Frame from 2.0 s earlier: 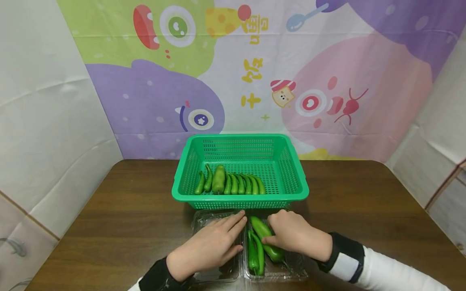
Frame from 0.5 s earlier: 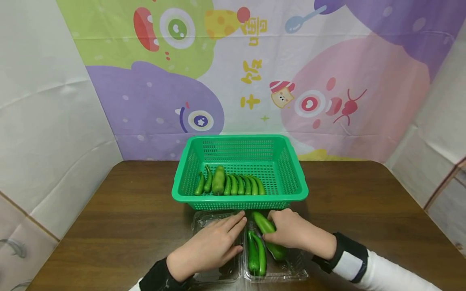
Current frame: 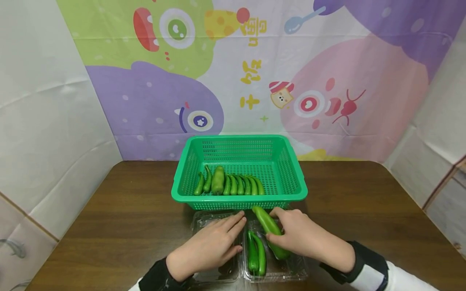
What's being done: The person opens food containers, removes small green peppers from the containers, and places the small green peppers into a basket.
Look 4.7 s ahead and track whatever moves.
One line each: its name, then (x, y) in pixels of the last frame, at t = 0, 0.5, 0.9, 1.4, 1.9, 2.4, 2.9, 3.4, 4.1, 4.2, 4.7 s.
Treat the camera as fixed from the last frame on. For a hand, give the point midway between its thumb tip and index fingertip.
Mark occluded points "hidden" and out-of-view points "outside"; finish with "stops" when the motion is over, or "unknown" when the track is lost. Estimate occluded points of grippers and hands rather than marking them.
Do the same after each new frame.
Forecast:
large thick green pepper: (271, 232) (270, 224) (267, 209) (260, 186) (254, 170) (252, 165) (252, 160) (258, 163) (265, 174) (266, 177) (267, 181)
right hand: (263, 223) (262, 214) (259, 201) (254, 181) (248, 164) (248, 163) (249, 157) (253, 160) (259, 166) (259, 169) (260, 174)

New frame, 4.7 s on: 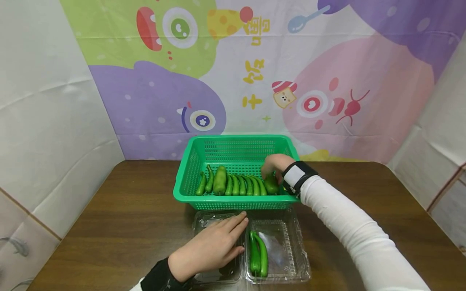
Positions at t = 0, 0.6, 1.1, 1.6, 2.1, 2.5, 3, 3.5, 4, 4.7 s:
right hand: (262, 174) (262, 174) (262, 172) (262, 170) (262, 164) (261, 169) (258, 184) (258, 210) (260, 233) (259, 237)

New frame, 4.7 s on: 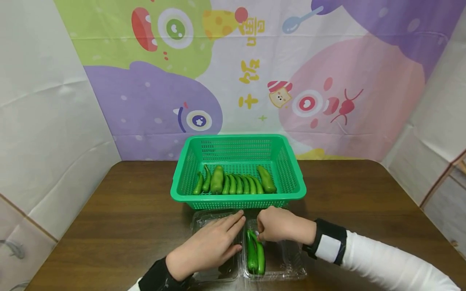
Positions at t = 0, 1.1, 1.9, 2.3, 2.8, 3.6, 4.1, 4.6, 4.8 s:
slender curved green pepper: (261, 251) (261, 251) (264, 251) (263, 244) (268, 238) (273, 219) (272, 190) (268, 171) (267, 168)
right hand: (256, 236) (256, 238) (254, 233) (253, 227) (257, 221) (262, 202) (263, 177) (260, 159) (259, 158)

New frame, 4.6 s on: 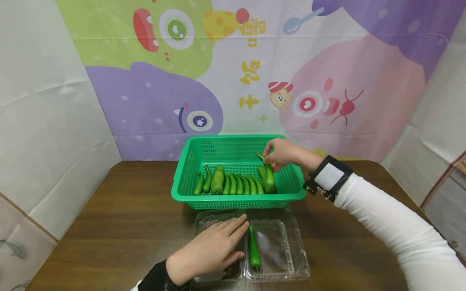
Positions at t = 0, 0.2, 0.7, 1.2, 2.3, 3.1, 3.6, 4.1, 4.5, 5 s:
slender curved green pepper: (269, 171) (267, 168) (265, 167) (267, 171) (277, 183) stops
right hand: (260, 160) (259, 158) (258, 158) (264, 160) (273, 176) (273, 177) (273, 176) (270, 164) (269, 168) (266, 191)

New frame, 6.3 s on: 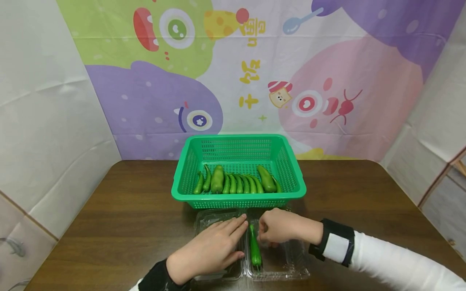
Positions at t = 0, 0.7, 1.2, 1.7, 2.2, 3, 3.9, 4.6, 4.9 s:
slender straight green pepper: (255, 247) (255, 247) (254, 247) (252, 248) (252, 245) (258, 235) (271, 220) (276, 188) (272, 175)
right hand: (256, 236) (253, 234) (251, 236) (249, 234) (248, 228) (251, 218) (258, 201) (264, 174) (262, 163)

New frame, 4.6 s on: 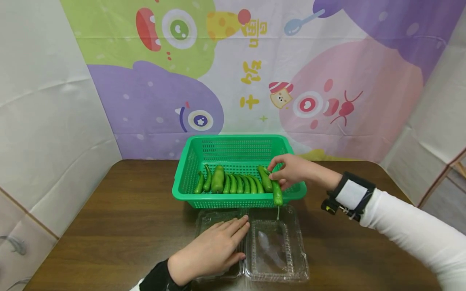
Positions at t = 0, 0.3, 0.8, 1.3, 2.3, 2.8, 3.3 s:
slender straight green pepper: (277, 188) (272, 176) (266, 168) (267, 167) (276, 179) (280, 185) hidden
right hand: (265, 174) (262, 164) (257, 157) (260, 159) (268, 167) (270, 170) unknown

